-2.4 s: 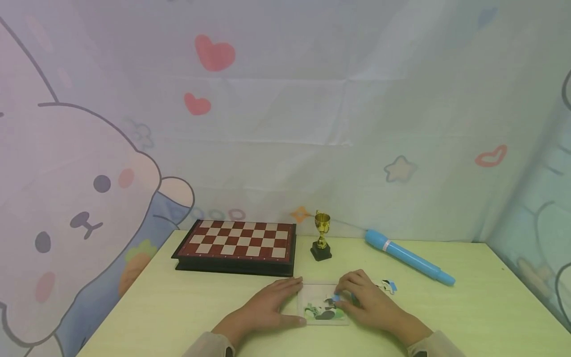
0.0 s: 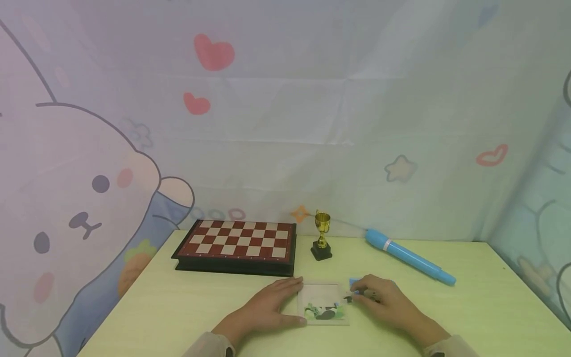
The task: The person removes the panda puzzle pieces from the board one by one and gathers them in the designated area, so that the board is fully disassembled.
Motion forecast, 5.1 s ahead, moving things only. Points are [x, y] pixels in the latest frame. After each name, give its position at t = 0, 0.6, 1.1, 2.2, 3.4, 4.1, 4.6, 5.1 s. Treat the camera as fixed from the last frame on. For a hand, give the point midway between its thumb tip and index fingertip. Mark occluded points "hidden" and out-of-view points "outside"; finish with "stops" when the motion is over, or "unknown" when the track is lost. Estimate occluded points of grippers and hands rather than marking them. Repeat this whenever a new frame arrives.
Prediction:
blue-edged panda puzzle piece: [352, 297] [392, 295] [395, 300] [396, 302] hidden [397, 304] stops
right hand: [347, 287] [384, 285] [388, 289] [388, 291] [360, 282] [310, 289] [307, 300] [306, 301]

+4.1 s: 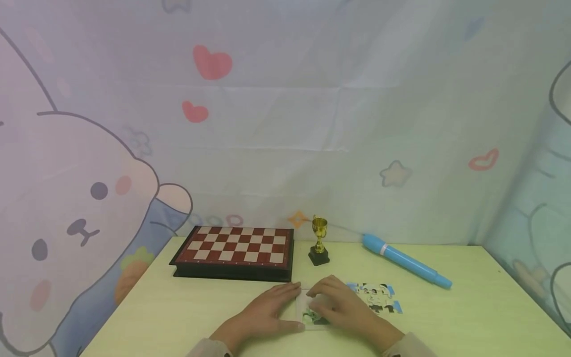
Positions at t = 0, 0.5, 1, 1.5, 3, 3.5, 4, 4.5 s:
green corner puzzle piece: [309, 318] [309, 316] [310, 316] [310, 315] [311, 314] [319, 308] [354, 310] [357, 320]
right hand: [307, 293] [305, 304] [303, 305] [304, 304] [306, 301] [315, 291] [346, 298] [350, 305]

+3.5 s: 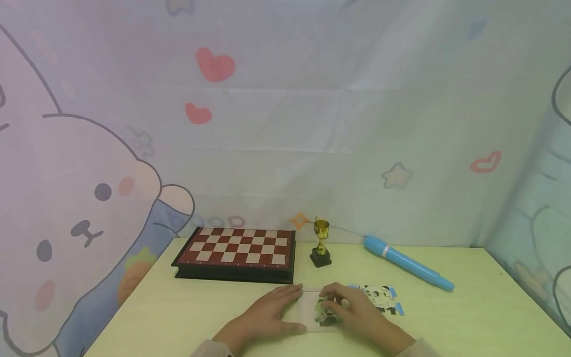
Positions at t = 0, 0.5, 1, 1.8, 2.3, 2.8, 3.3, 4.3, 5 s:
green corner puzzle piece: [321, 309] [356, 312] [359, 322] stops
right hand: [317, 293] [348, 299] [352, 307] [352, 311] [353, 308] [349, 302] [348, 304] [316, 301] [317, 306]

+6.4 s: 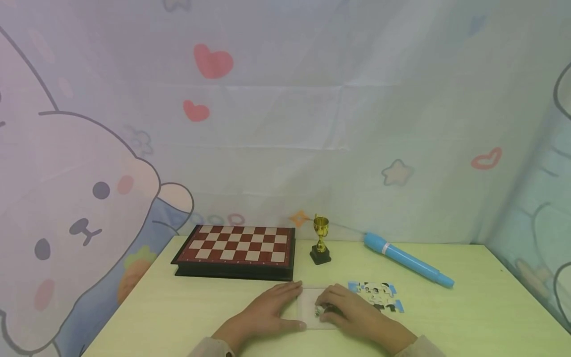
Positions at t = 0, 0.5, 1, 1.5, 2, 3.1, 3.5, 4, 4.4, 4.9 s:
black and white panda puzzle piece: [323, 310] [323, 310] [326, 309] [366, 309] [380, 320] [380, 323] hidden hidden hidden hidden
right hand: [314, 303] [315, 300] [318, 298] [355, 298] [372, 309] [367, 303] [351, 302] [332, 297] stops

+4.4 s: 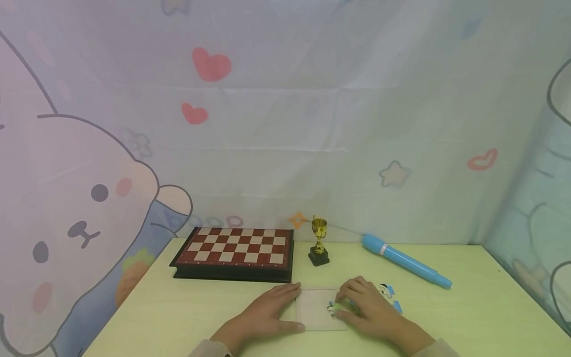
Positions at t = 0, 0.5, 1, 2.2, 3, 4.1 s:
green and white corner puzzle piece: [334, 308] [338, 307] [339, 306] [368, 301] [401, 317] [402, 321]
right hand: [331, 300] [332, 301] [331, 297] [360, 292] [392, 307] [393, 311]

